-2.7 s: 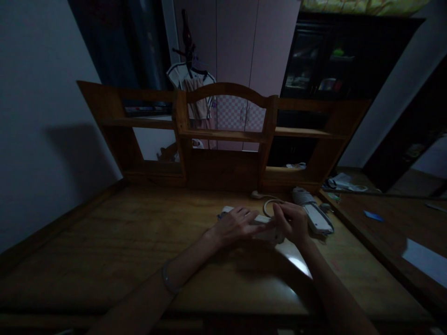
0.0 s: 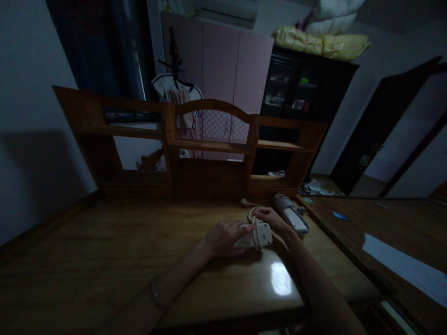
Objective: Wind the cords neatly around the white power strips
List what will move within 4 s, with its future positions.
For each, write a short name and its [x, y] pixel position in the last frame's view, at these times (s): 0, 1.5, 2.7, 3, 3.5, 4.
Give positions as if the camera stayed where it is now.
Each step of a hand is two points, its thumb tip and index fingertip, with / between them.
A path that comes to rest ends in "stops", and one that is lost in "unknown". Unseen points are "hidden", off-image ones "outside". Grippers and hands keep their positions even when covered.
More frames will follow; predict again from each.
white power strip with cream cord: [250, 236] [233, 209] [231, 209] [231, 207] [218, 201] [229, 214]
left hand: [248, 251]/[255, 226] [236, 217]/[230, 194] [234, 218]/[227, 194] [235, 217]/[224, 195] [221, 210]/[212, 193] [232, 222]/[238, 209]
right hand: [255, 215]/[254, 217] [244, 216]/[246, 205] [247, 216]/[246, 208] [242, 217]/[243, 211] [242, 219]/[242, 221] [245, 224]/[249, 221]

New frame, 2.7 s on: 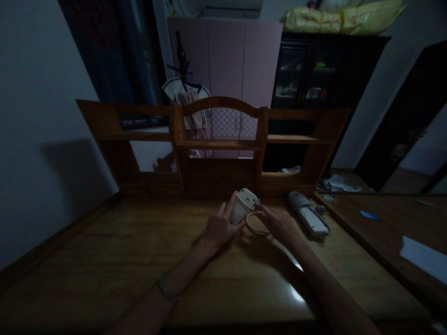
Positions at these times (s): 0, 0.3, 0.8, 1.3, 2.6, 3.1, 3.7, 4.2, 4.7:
white power strip with cream cord: [240, 208] [240, 207] [227, 200] [238, 214] [234, 205] [224, 207] [259, 233] [247, 217] [227, 197]
left hand: [244, 218]/[236, 193] [245, 217]/[233, 195] [230, 209]/[221, 192] [242, 222]/[249, 208] [238, 213]/[229, 190] [230, 214]/[223, 193] [261, 249]/[258, 222] [253, 232]/[241, 200] [233, 208]/[217, 188]
right hand: [258, 216]/[257, 208] [253, 218]/[254, 211] [253, 219]/[253, 222] [256, 225]/[260, 221] [251, 225]/[247, 222] [251, 218]/[256, 219] [266, 211]/[267, 211] [255, 196]/[251, 197] [256, 206]/[244, 195]

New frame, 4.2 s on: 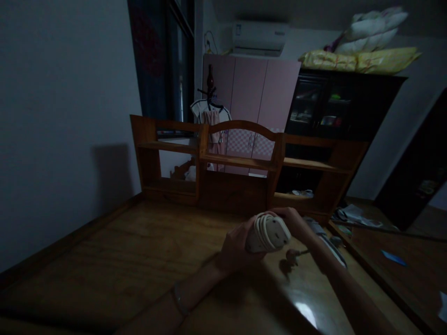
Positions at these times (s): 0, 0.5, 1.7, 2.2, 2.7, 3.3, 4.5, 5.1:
white power strip with cream cord: [261, 236] [241, 213] [238, 228] [248, 242] [267, 262] [262, 238] [253, 224] [256, 224]
left hand: [267, 253]/[258, 218] [247, 225]/[233, 203] [241, 237]/[239, 215] [265, 256]/[255, 236] [269, 285]/[271, 244] [269, 255]/[260, 219] [258, 237]/[243, 209] [263, 239]/[249, 222]
right hand: [270, 216]/[265, 217] [268, 226]/[257, 213] [258, 238]/[256, 241] [265, 239]/[271, 235] [269, 227]/[271, 232] [267, 237]/[268, 240] [255, 230]/[251, 222] [258, 228]/[255, 223]

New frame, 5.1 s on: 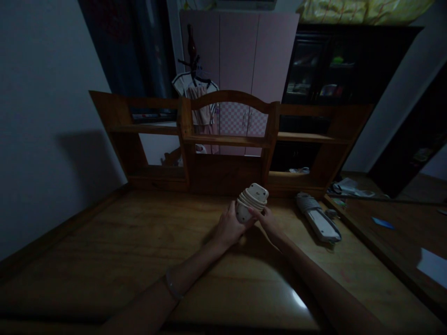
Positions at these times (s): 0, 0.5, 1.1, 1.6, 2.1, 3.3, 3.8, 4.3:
white power strip with cream cord: [248, 205] [248, 207] [253, 227] [260, 219] [279, 216] [275, 213] [275, 212] [294, 213]
left hand: [256, 219]/[242, 203] [256, 220]/[240, 202] [247, 208]/[248, 206] [241, 205]/[247, 209] [248, 215]/[250, 218] [249, 209]/[246, 205] [292, 213]/[273, 193] [298, 212]/[279, 192]
right hand: [250, 208]/[248, 204] [248, 209]/[245, 202] [255, 210]/[249, 207] [263, 202]/[259, 203] [279, 198]/[281, 209] [285, 200]/[285, 201] [288, 209]/[285, 203] [303, 197]/[297, 191]

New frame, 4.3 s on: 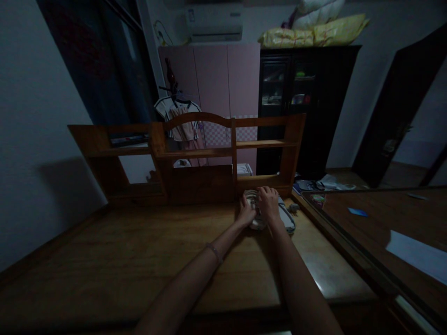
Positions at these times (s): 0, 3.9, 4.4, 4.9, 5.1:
white power strip with cream cord: [254, 210] [230, 228] stops
left hand: [260, 209]/[245, 194] [141, 281]/[133, 285] [143, 278]/[136, 282] unknown
right hand: [261, 195]/[257, 191] [278, 271]/[289, 281] unknown

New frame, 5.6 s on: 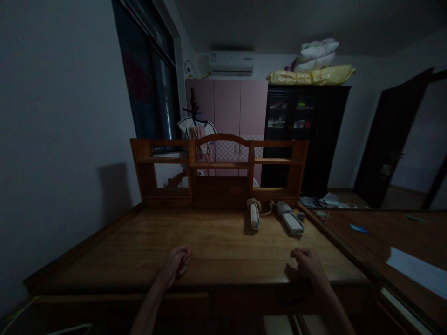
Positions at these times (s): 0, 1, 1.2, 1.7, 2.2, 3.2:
white power strip with cream cord: [254, 215] [254, 215] [254, 215] [254, 215] [244, 211] [245, 210]
left hand: [189, 254]/[185, 258] [190, 256]/[189, 260] [191, 255]/[189, 259] [203, 237]/[207, 238] [211, 212]/[214, 214] [216, 216]/[222, 215]
right hand: [293, 252]/[293, 258] [292, 253]/[293, 258] [291, 252]/[293, 259] [269, 218]/[276, 226] [250, 208]/[258, 204] [247, 211]/[252, 211]

